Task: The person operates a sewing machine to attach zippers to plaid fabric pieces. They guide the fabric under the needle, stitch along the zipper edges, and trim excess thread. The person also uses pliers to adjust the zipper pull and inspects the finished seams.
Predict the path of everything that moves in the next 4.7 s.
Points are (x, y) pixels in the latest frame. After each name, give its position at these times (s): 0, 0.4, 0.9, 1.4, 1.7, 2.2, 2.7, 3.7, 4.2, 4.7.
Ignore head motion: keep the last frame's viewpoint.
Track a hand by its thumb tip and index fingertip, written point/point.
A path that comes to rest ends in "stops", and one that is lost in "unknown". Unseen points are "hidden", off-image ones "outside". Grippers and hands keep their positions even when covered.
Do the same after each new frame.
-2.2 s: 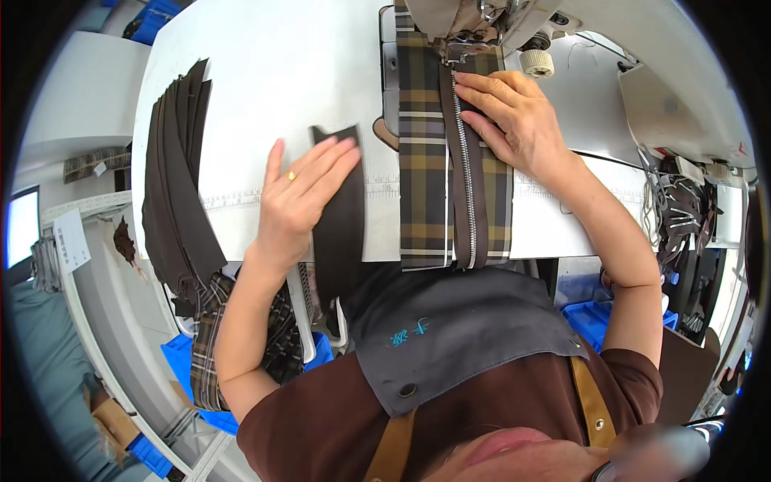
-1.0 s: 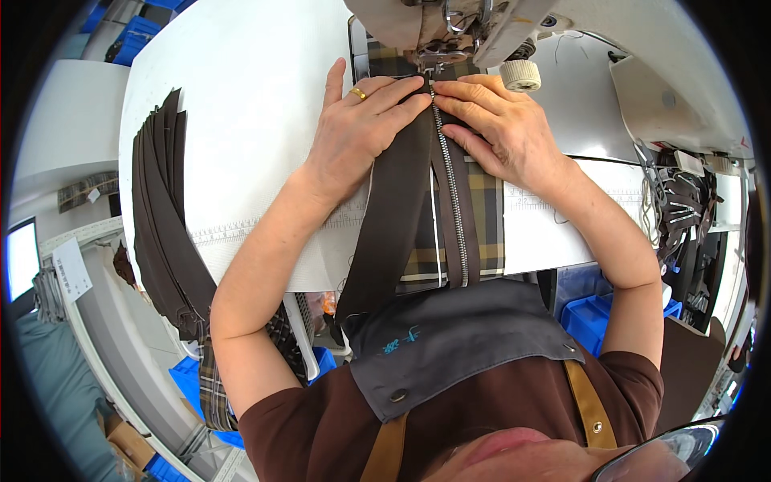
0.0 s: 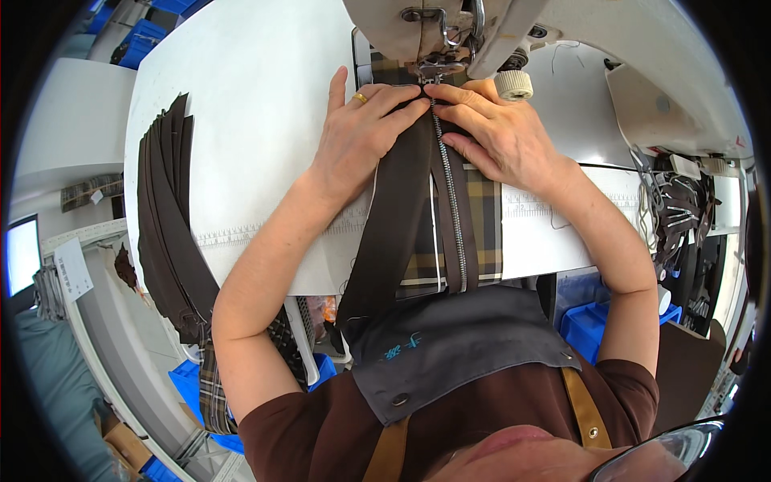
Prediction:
left hand: (398, 123)/(422, 103) (400, 141)/(430, 105) (397, 140)/(428, 105) (402, 144)/(429, 107) (414, 144)/(428, 107) (401, 141)/(429, 107) (397, 140)/(428, 112) (415, 146)/(429, 108) stops
right hand: (447, 138)/(447, 114) (448, 137)/(446, 111) (447, 137)/(449, 113) (448, 136)/(447, 109) (449, 135)/(442, 92) (445, 109)/(435, 91) (447, 103)/(426, 89) (447, 145)/(445, 92) (579, 140)/(585, 96) unknown

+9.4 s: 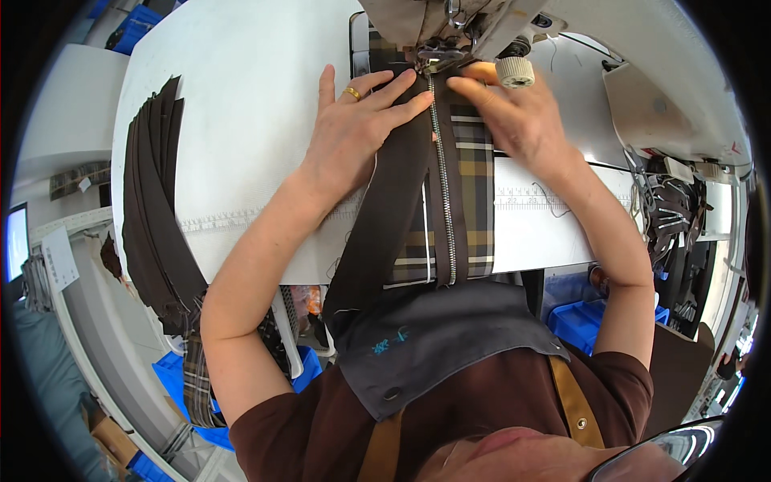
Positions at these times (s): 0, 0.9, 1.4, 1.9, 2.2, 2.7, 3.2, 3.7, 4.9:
dark brown fabric strip: (390, 195) (392, 191) (331, 189) (388, 205) (402, 191) (404, 195) (402, 196) (408, 204) (408, 197)
brown zipper with metal teeth: (443, 178) (447, 180) (619, 174) (449, 189) (454, 189) (456, 197) (454, 202) (451, 209) (443, 203)
plaid fabric panel with slot: (435, 170) (435, 170) (435, 170) (435, 170) (440, 178) (443, 186) (444, 189) (454, 198) (458, 194)
left hand: (391, 129)/(427, 97) (372, 266)/(396, 247) (355, 204)/(377, 181) (388, 249)/(403, 201) (397, 275)/(415, 254) (399, 271)/(416, 254) (397, 273)/(415, 253) (391, 276)/(417, 250) (400, 275)/(422, 252)
right hand: (478, 98)/(462, 77) (479, 275)/(462, 265) (610, 196)/(570, 176) (467, 273)/(448, 262) (445, 285)/(434, 265) (451, 286)/(438, 271) (472, 283)/(459, 278) (461, 299)/(454, 295) (451, 306)/(445, 297)

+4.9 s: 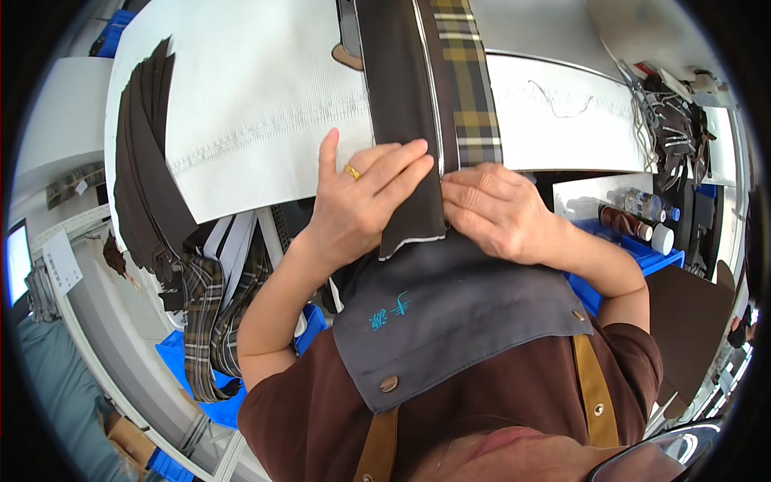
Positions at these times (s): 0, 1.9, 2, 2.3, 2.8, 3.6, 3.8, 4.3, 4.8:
dark brown fabric strip: (402, 104) (400, 92) (400, 91) (399, 88) (401, 81) (388, 23) (381, 6) outside outside
brown zipper with metal teeth: (438, 106) (431, 90) (431, 89) (431, 87) (427, 65) (419, 26) (417, 16) (412, 3) (412, 2)
plaid fabric panel with slot: (453, 96) (446, 43) (445, 43) (442, 41) (438, 27) (423, 11) (421, 7) (417, 31) (412, 28)
left hand: (401, 188)/(423, 159) (406, 59)/(406, 19) (405, 57)/(405, 17) (405, 53)/(407, 21) (406, 54)/(408, 18) (408, 47)/(409, 15) (403, 43)/(406, 17) (404, 42)/(408, 14) (393, 23)/(401, 7)
right hand: (461, 220)/(453, 205) (468, 192)/(441, 165) (468, 191)/(440, 164) (463, 184)/(437, 154) (452, 180)/(438, 135) (446, 105)/(426, 69) (443, 86)/(424, 53) (437, 47)/(416, 21) (448, 33)/(418, 12)

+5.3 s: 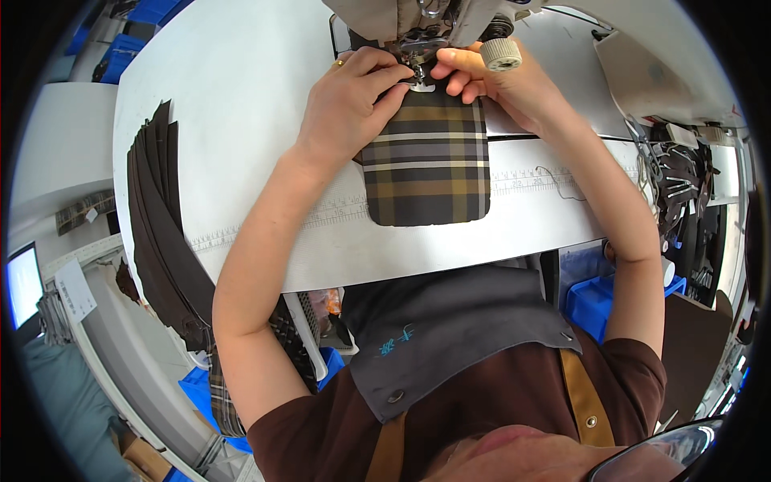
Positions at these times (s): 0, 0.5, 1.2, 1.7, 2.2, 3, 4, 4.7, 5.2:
dark brown fabric strip: (367, 41) (367, 44) (368, 46) (367, 46) (366, 45) (359, 71) (368, 50) (368, 50) (365, 43)
plaid fabric panel with slot: (424, 118) (425, 118) (426, 118) (422, 119) (423, 117) (405, 102) (423, 110) (422, 117) (419, 105)
left hand: (401, 87)/(406, 70) (401, 89)/(411, 75) (400, 89)/(411, 76) (397, 88)/(402, 75) (401, 87)/(403, 74) (387, 73)/(391, 66) (387, 90)/(404, 80) (385, 94)/(403, 85) (381, 82)/(401, 73)
right hand: (440, 50)/(438, 63) (440, 45)/(437, 60) (456, 41)/(440, 56) (424, 89)/(434, 81) (427, 86)/(426, 74) (413, 146)/(411, 134) (453, 94)/(425, 77) (459, 99)/(420, 80) (452, 88)/(420, 70)

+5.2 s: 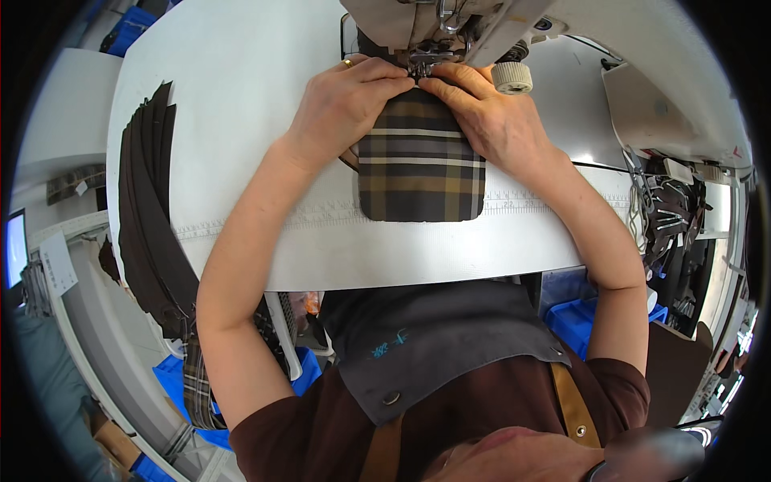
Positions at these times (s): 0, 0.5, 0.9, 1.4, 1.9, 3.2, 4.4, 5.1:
dark brown fabric strip: (375, 47) (375, 44) (373, 44) (370, 48) (371, 46) (337, 6) (475, 214) (464, 213)
brown zipper with metal teeth: hidden hidden hidden hidden hidden hidden (443, 187) (435, 207)
plaid fabric panel with slot: (420, 116) (422, 111) (421, 109) (420, 110) (422, 107) (376, 64) (420, 183) (413, 181)
left hand: (385, 88)/(407, 81) (385, 83)/(407, 78) (385, 86)/(407, 77) (383, 84)/(405, 80) (382, 80)/(402, 77) outside (444, 277)/(474, 228) (402, 113)/(403, 81)

